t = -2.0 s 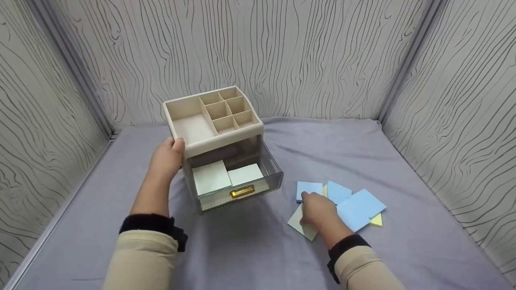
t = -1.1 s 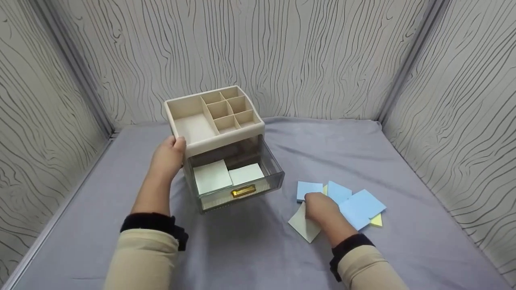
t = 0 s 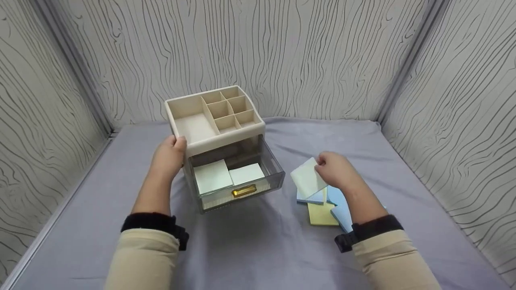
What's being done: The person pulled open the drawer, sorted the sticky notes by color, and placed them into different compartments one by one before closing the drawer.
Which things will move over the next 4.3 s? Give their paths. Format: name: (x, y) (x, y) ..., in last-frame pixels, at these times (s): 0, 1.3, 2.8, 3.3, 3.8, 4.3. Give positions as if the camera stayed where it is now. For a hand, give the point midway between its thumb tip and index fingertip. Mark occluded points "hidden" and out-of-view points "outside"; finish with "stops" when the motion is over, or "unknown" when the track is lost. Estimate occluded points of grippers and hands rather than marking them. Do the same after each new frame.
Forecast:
pale green sticky note pad: (308, 178) (253, 155) (237, 163) (233, 167) (237, 162) (237, 162)
right hand: (324, 173) (272, 156) (257, 166) (251, 163) (251, 166) (259, 167)

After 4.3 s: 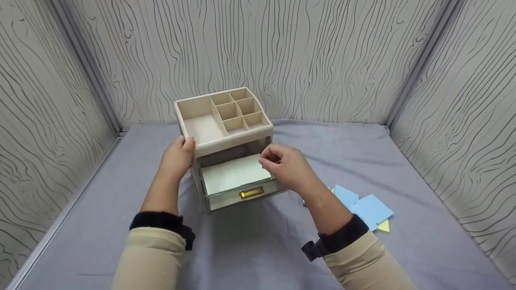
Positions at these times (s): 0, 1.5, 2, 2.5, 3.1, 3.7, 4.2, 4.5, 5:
clear drawer with gold handle: (245, 184) (245, 184) (245, 182) (246, 175) (242, 164) (237, 159) (235, 155) stops
right hand: (267, 169) (266, 206) (264, 202) (265, 191) (260, 180) (252, 170) (248, 165) (249, 165) (254, 179)

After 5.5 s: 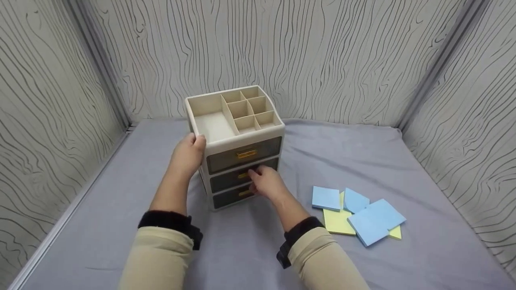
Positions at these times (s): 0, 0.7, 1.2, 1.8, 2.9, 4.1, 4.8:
clear drawer with gold handle: (243, 176) (242, 175) (245, 179) (249, 185) (255, 198) stops
right hand: (257, 181) (257, 179) (261, 187) (266, 199) (275, 217) (312, 218) (359, 213)

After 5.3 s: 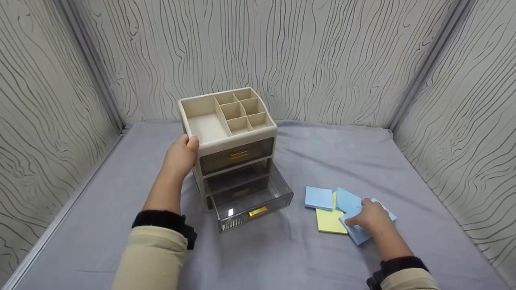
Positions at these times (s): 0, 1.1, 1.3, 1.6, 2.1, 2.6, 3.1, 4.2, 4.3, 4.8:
blue sticky note pad: (358, 228) (358, 229) (357, 229) (357, 228) (356, 227) (354, 228) (352, 228) (291, 171) (283, 170) (258, 187)
right hand: (361, 219) (361, 220) (362, 220) (364, 221) (363, 220) (362, 221) (360, 218) (311, 165) (302, 165) (270, 178)

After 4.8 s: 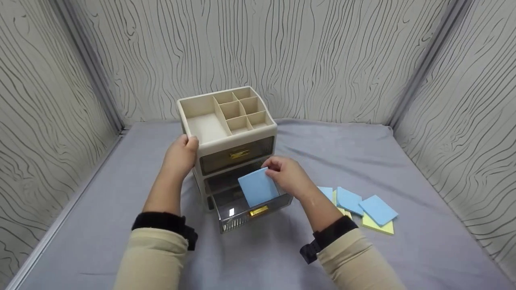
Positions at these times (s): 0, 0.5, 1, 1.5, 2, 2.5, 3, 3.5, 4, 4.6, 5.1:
blue sticky note pad: (259, 187) (255, 191) (242, 198) (233, 205) stops
right hand: (271, 177) (265, 182) (258, 190) (248, 196) (249, 200) (248, 196) (273, 178) (323, 177) (332, 196) (325, 206) (325, 204)

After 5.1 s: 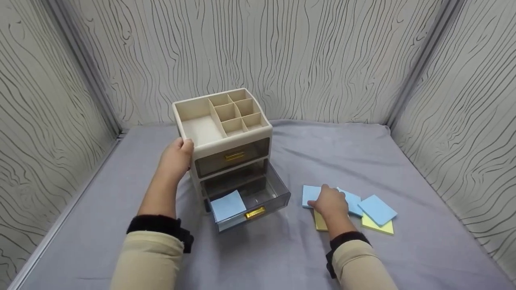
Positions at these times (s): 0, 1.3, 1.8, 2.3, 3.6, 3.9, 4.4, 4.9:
blue sticky note pad: (314, 197) (311, 195) (317, 174) (302, 164) (234, 194) (230, 194) (223, 194) (223, 198)
right hand: (322, 205) (328, 200) (336, 177) (320, 169) (252, 194) (249, 194) (243, 192) (243, 199)

